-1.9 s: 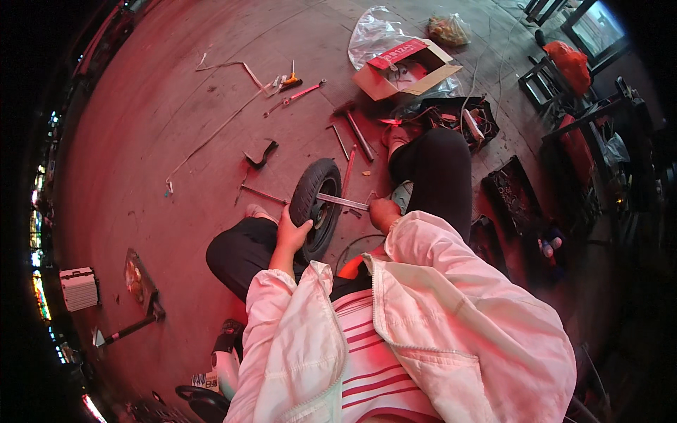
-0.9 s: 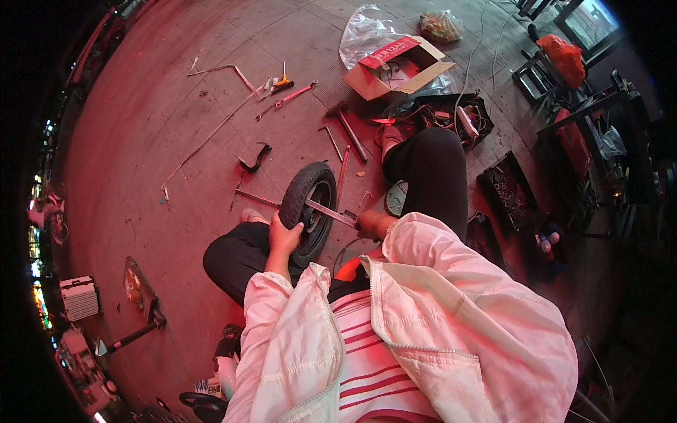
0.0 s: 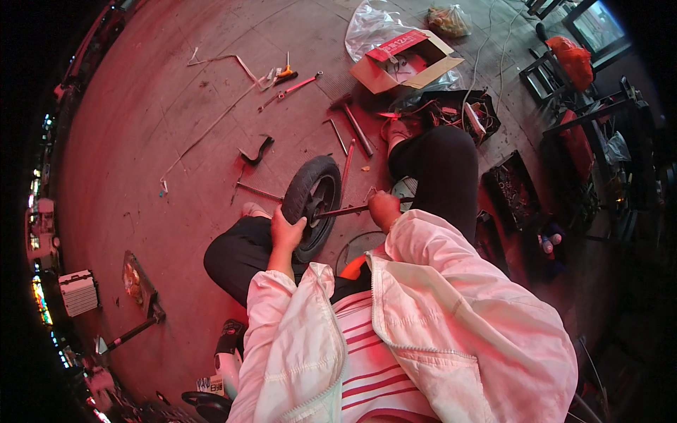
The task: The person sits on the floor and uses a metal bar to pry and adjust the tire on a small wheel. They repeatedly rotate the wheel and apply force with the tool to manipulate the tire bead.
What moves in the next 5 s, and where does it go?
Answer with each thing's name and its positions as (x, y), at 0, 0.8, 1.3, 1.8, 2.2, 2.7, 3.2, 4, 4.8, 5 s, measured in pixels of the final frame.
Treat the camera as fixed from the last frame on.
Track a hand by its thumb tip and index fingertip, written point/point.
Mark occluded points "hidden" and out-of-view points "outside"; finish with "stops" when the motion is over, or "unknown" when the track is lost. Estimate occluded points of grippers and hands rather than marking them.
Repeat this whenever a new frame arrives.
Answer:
small spoked wheel with black tire: (313, 206) (310, 211) (306, 197) (302, 194) (302, 197) (297, 203) stops
flat metal pry bar: (362, 208) (349, 203) (353, 196) (355, 197) (343, 194) (326, 192) (296, 197) (310, 199) (322, 208) (322, 209)
left hand: (303, 219)/(283, 203) (304, 217)/(283, 209) (299, 213)/(278, 203) (298, 220)/(277, 200) (295, 212)/(268, 204) (291, 215)/(268, 210) (288, 215)/(270, 210) (283, 213)/(262, 210) (284, 212)/(262, 207) (283, 212)/(260, 204)
right hand: (376, 203)/(376, 203) (372, 215)/(374, 214) (371, 213)/(375, 211) (372, 214)/(376, 211) (368, 206)/(372, 205) (348, 200)/(339, 191) (314, 213)/(310, 203) (330, 205)/(314, 197) (343, 214)/(322, 208) (343, 216)/(322, 207)

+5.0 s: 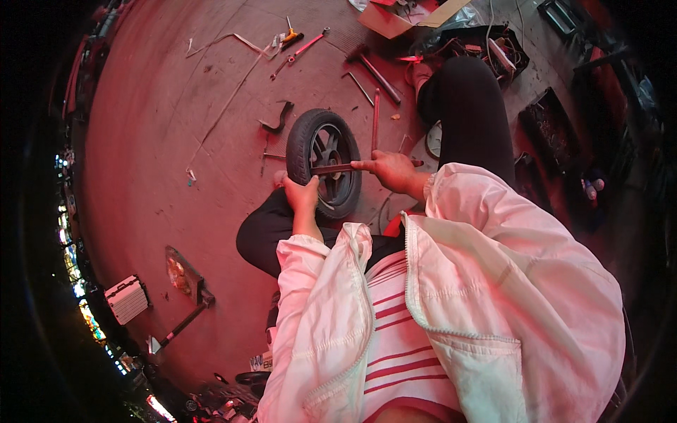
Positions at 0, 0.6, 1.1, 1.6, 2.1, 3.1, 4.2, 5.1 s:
flat metal pry bar: (354, 166) (360, 166) (357, 170) (353, 174) (356, 170) (368, 127) (395, 191) (391, 197)
left hand: (315, 176)/(289, 172) (307, 173)/(287, 173) (301, 179)/(288, 177) (308, 183)/(291, 177) (319, 191)/(291, 176) (341, 201)/(309, 184) (328, 181)/(297, 174) (330, 184)/(299, 175)
right hand: (378, 170)/(355, 164) (375, 170)/(361, 162) (374, 170)/(374, 170) (375, 173)/(375, 175) (374, 168)/(375, 172) (353, 94)/(355, 93) (411, 177)/(409, 173) (408, 188)/(402, 183)

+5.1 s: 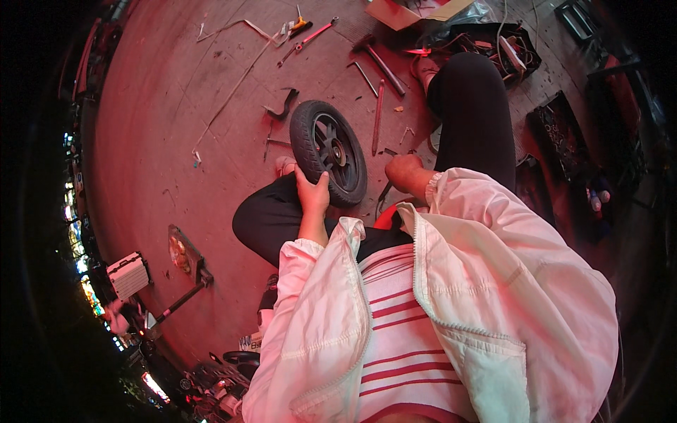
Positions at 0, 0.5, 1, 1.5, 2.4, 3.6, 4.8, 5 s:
flat metal pry bar: (386, 189) (385, 190) (386, 190) (386, 190) (386, 191) (336, 129) (219, 32) (318, 32)
right hand: (404, 181)/(398, 176) (402, 182)/(397, 176) (401, 182)/(397, 176) (401, 182)/(398, 177) (402, 182)/(399, 176) (352, 143)/(366, 140) (263, 70)/(282, 69) (315, 72)/(317, 66)

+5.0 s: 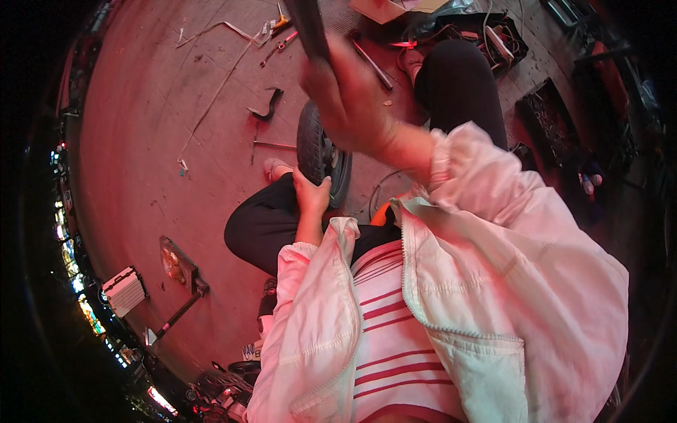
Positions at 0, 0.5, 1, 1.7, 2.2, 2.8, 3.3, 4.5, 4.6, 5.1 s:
flat metal pry bar: (309, 26) (314, 157) (289, 5) (317, 129) (343, 37) (358, 136) (356, 166) stops
left hand: (329, 178)/(297, 164) (336, 183)/(306, 167) (327, 178)/(298, 167) (329, 180)/(300, 165) (328, 177)/(299, 166) (323, 177)/(292, 166) (312, 174)/(279, 162) unknown
right hand: (308, 69)/(308, 62) (341, 168)/(356, 170) (279, 31)/(279, 28) (338, 143)/(354, 147) (341, 88)/(339, 79) (373, 160)/(387, 180) (369, 184)/(384, 184) stops

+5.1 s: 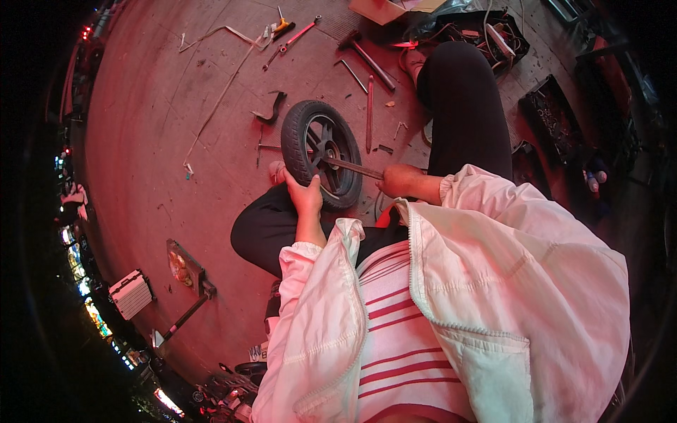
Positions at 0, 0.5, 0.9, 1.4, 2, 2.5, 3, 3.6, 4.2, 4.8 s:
small spoked wheel with black tire: (322, 154) (321, 155) (323, 157) (327, 164) (327, 168) (329, 169) (330, 168) (314, 140) (321, 146) (322, 146)
flat metal pry bar: (359, 168) (359, 169) (360, 170) (358, 174) (358, 180) (361, 181) (361, 180) (354, 166) (371, 167) (333, 154)
left hand: (317, 175)/(284, 165) (316, 175)/(285, 163) (312, 168)/(288, 169) (318, 172)/(290, 169) (316, 176)/(290, 174) (319, 173)/(291, 181) (319, 174)/(299, 170) (313, 167)/(288, 162) stops
right hand: (376, 186)/(390, 186) (377, 186)/(390, 186) (378, 186)/(390, 186) (378, 189)/(390, 188) (380, 192)/(392, 189) (381, 192)/(393, 190) (382, 193)/(394, 188) (378, 181)/(388, 179) (399, 176)/(401, 173) (368, 154)/(353, 154)

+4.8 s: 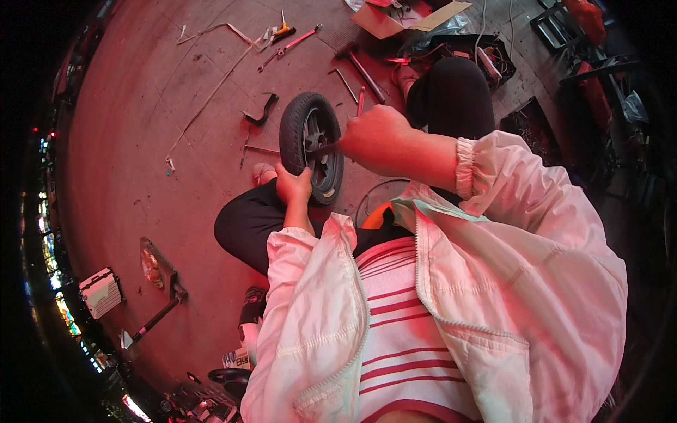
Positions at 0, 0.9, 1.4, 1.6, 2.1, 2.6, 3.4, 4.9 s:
flat metal pry bar: (331, 149) (315, 149) (341, 155) (343, 155) (345, 160) (341, 162) (334, 159) (357, 160)
left hand: (307, 168)/(282, 163) (301, 169)/(274, 161) (301, 168)/(273, 158) (299, 167)/(271, 158) (303, 169)/(277, 159) (283, 163)/(271, 160) (296, 164)/(272, 160) (312, 173)/(294, 163)
right hand: (366, 151)/(350, 152) (341, 146)/(337, 139) (369, 160)/(363, 150) (369, 158)/(362, 151) (373, 165)/(373, 159) (372, 162)/(371, 163) (369, 151)/(369, 153) (381, 176)/(380, 175)

